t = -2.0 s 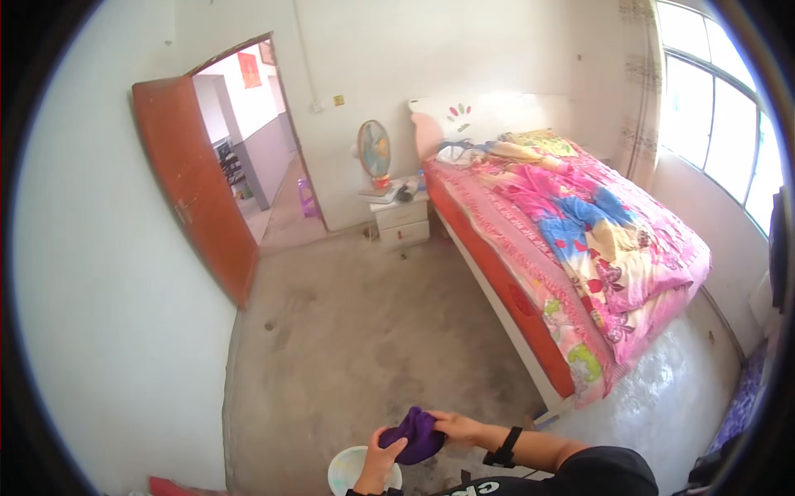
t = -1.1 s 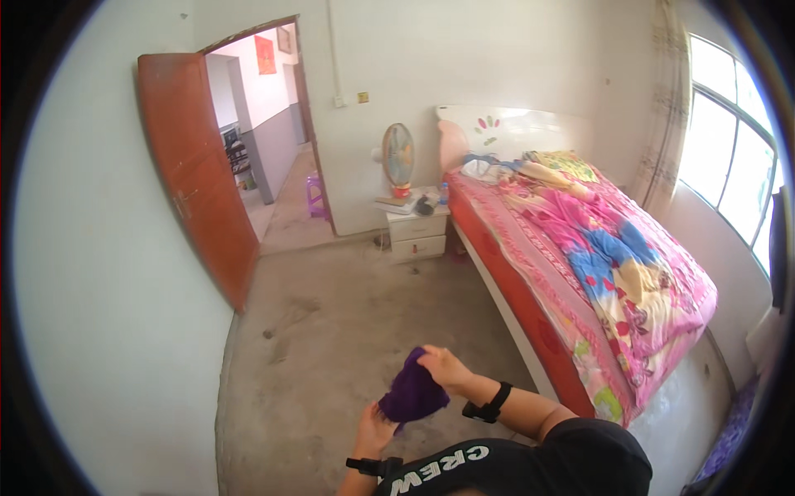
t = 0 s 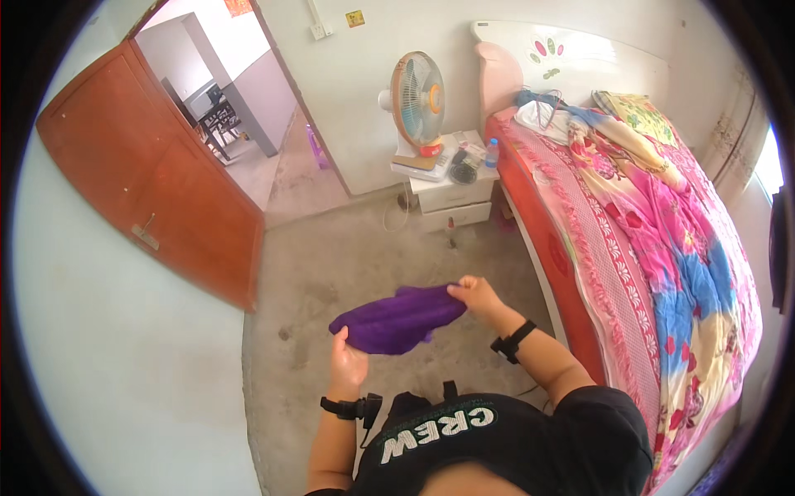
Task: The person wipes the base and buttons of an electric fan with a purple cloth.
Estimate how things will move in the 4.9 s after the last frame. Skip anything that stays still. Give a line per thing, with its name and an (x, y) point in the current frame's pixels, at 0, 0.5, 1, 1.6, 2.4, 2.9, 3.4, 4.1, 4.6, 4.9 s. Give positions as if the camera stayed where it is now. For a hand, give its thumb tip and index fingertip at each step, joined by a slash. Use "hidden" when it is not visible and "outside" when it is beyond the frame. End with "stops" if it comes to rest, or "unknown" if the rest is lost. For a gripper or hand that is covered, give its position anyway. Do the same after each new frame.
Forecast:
purple cloth: (397, 320) (397, 228) (395, 207) (389, 176) (385, 152) (411, 139) (414, 136) (407, 147) (419, 140) (402, 162)
left hand: (345, 324)/(360, 310) (385, 204)/(398, 204) (387, 179)/(392, 180) (390, 165)/(394, 169) (382, 138)/(389, 142) (412, 138)/(416, 140) (414, 135)/(418, 137) (406, 149)/(407, 146) (417, 138)/(421, 136) (399, 170)/(399, 165)
right hand: (449, 284)/(455, 292) (405, 233)/(400, 218) (411, 198)/(423, 196) (410, 170)/(390, 166) (410, 163)/(415, 158) (418, 171)/(423, 161) stops

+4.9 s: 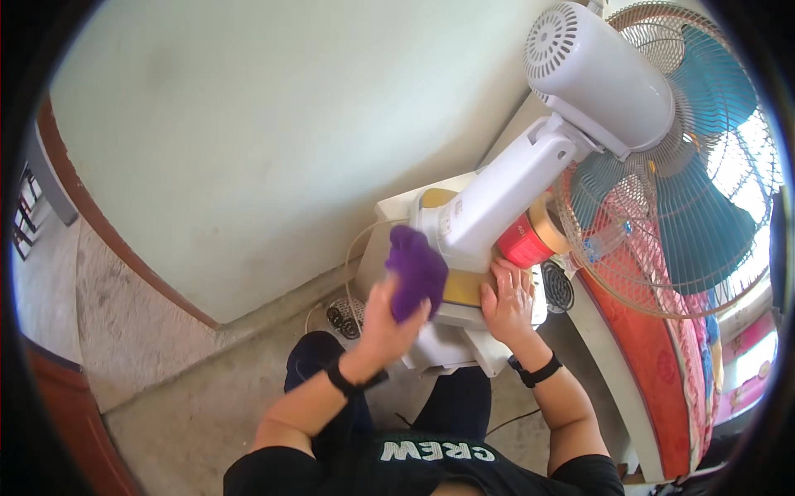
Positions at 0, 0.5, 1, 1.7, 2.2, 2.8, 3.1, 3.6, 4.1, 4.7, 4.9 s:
purple cloth: (417, 270) (417, 226) (465, 294) (412, 259) (463, 297) (479, 356) (465, 355) (493, 359) (467, 359) (439, 333) (411, 340)
left hand: (422, 303)/(410, 281) (425, 230)/(410, 211) (472, 330)/(465, 305) (408, 288)/(409, 260) (473, 337)/(472, 308) (453, 335)/(441, 289) (425, 349)/(414, 294) (446, 371)/(432, 326) (450, 378)/(449, 360) (421, 323)/(415, 318) (419, 322)/(416, 304)
right hand: (483, 286)/(495, 263) (477, 279)/(491, 259) (503, 286)/(508, 265) (466, 297)/(472, 276) (491, 299)/(491, 278) (526, 360)/(529, 342) (535, 352)/(540, 340) (593, 329)/(600, 324) (495, 339)/(500, 320) (471, 327)/(456, 300) (419, 314)/(400, 288)

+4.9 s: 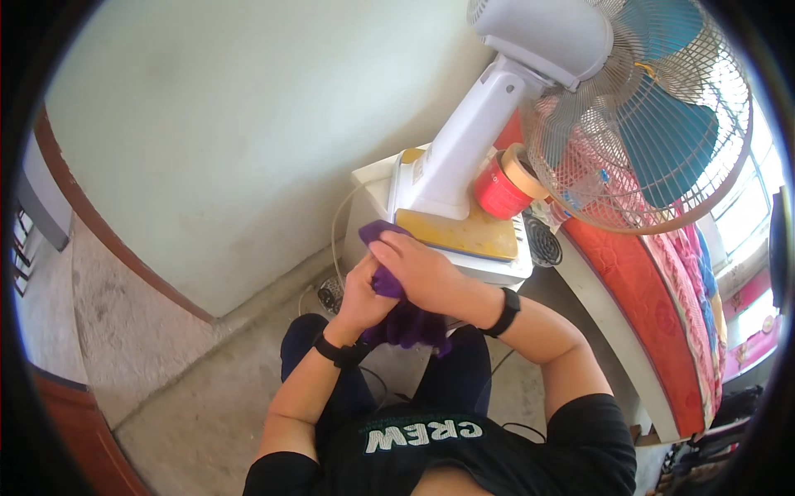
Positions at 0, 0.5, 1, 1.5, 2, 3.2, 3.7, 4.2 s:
purple cloth: (397, 298) (417, 280) (490, 307) (439, 307) (390, 272) (379, 247) (413, 262) (390, 254)
left hand: (404, 280)/(399, 263) (400, 280)/(391, 277) (465, 335)/(465, 311) (413, 321)/(414, 295) (389, 291)/(378, 261) (389, 193)/(391, 186) (415, 280)/(415, 251) (398, 242)/(394, 217)
right hand: (402, 270)/(380, 244) (446, 287)/(434, 263) (525, 282)/(532, 265) (475, 287)/(477, 272) (418, 279)/(398, 252) (441, 147)/(472, 132) stops

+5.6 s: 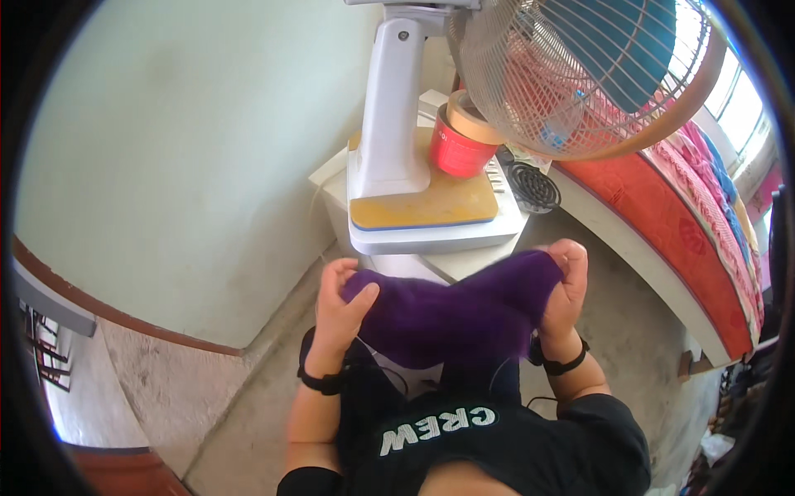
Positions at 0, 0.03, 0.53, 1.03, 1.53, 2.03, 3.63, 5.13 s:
purple cloth: (450, 316) (449, 315) (391, 269) (428, 289) (412, 277) (424, 299) (458, 227) (494, 240)
left hand: (362, 276)/(353, 259) (355, 268)/(351, 253) (355, 225)/(366, 230) (358, 220)/(370, 223) (352, 222)/(363, 232) (351, 249)/(357, 243) (353, 151)/(361, 125) (394, 192)/(363, 152)
right hand: (532, 276)/(536, 249) (531, 271)/(529, 245) (434, 291)/(403, 273) (472, 307)/(458, 253) (462, 320)/(452, 276) (453, 301)/(462, 257) (452, 252)/(472, 216) (508, 197)/(510, 182)

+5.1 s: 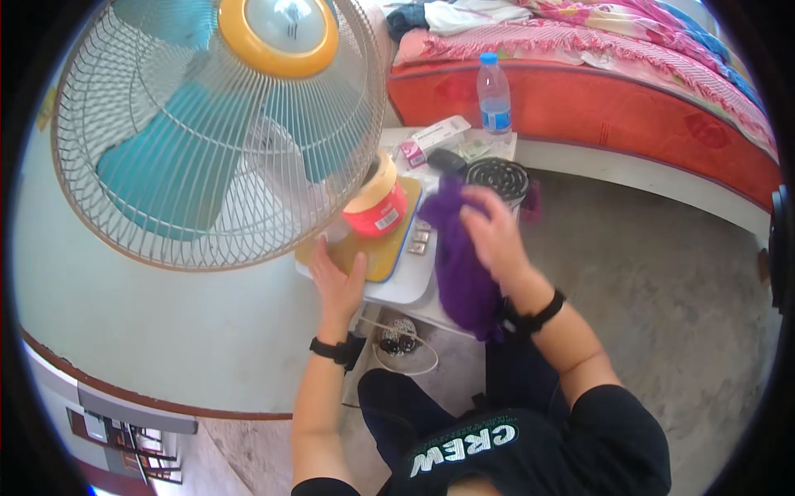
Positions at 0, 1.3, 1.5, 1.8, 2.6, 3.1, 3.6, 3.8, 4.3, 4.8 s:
purple cloth: (462, 260) (426, 297) (452, 268) (473, 237) (440, 272) (409, 346) (470, 277) (479, 258) (442, 289) (467, 238)
right hand: (457, 212)/(457, 194) (412, 275)/(409, 257) (421, 231)/(428, 215) (428, 205)/(443, 190) (422, 260)/(430, 242) (420, 334)/(407, 329) (447, 243)/(449, 223) (454, 220)/(463, 208) (421, 235)/(432, 225) (430, 195)/(442, 189)

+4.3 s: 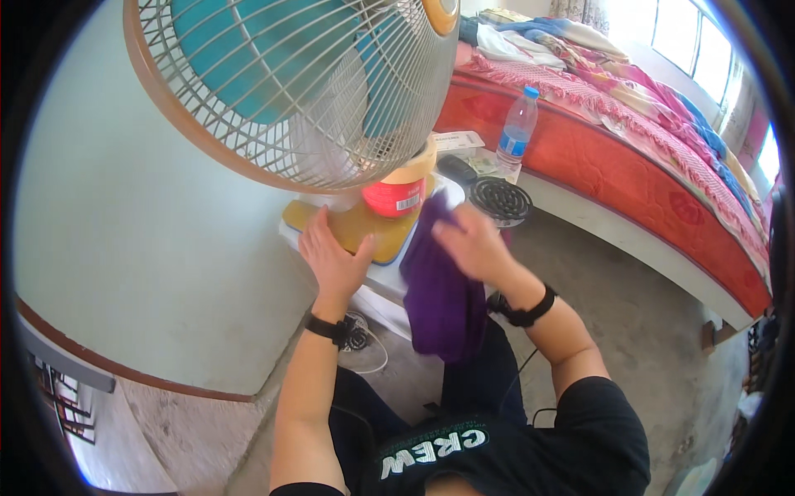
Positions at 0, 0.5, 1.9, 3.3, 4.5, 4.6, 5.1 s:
purple cloth: (441, 285) (463, 244) (458, 297) (302, 202) (370, 244) (392, 275) (398, 275)
left hand: (369, 235)/(324, 204) (368, 234)/(327, 203) (367, 232)/(328, 203) (303, 180)/(288, 177) (390, 269)/(387, 250) (393, 280)/(394, 260) (330, 247)/(318, 229)
right hand: (436, 227)/(444, 221) (441, 194)/(449, 193) (453, 266)/(461, 255) (383, 271)/(376, 236) (428, 256)/(406, 251) (436, 270)/(416, 257) (396, 264)/(369, 218)

